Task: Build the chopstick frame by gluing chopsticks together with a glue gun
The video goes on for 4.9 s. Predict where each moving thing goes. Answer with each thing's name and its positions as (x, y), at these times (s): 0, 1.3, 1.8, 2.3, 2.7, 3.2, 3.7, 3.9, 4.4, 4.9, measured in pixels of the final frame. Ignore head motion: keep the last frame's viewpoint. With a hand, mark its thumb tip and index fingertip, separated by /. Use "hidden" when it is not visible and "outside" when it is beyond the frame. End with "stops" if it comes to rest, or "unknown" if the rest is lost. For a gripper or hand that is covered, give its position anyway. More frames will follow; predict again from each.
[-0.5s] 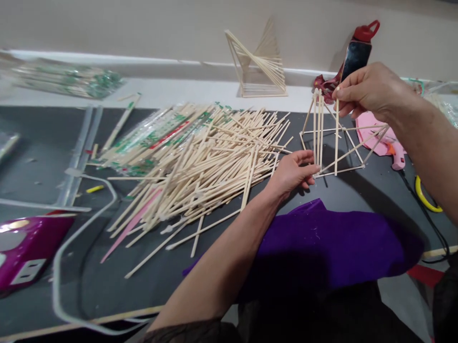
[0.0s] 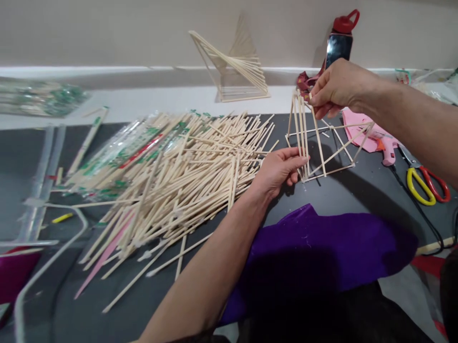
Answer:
single wooden chopstick: (318, 138) (312, 136) stops
right hand: (306, 109)/(310, 105) (309, 107)/(309, 107) (308, 106)/(308, 105) (306, 111)/(307, 112) (306, 115)/(307, 116) (306, 114)/(306, 117) (305, 115)/(305, 121) (306, 117)/(305, 122) (309, 106)/(304, 106) (307, 105)/(301, 106)

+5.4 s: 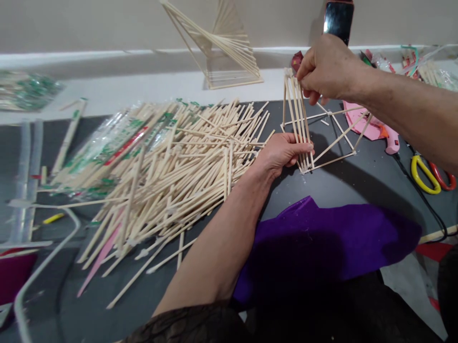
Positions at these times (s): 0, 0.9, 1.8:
right hand: (304, 85)/(298, 92) (308, 88)/(300, 96) (321, 170)/(319, 171)

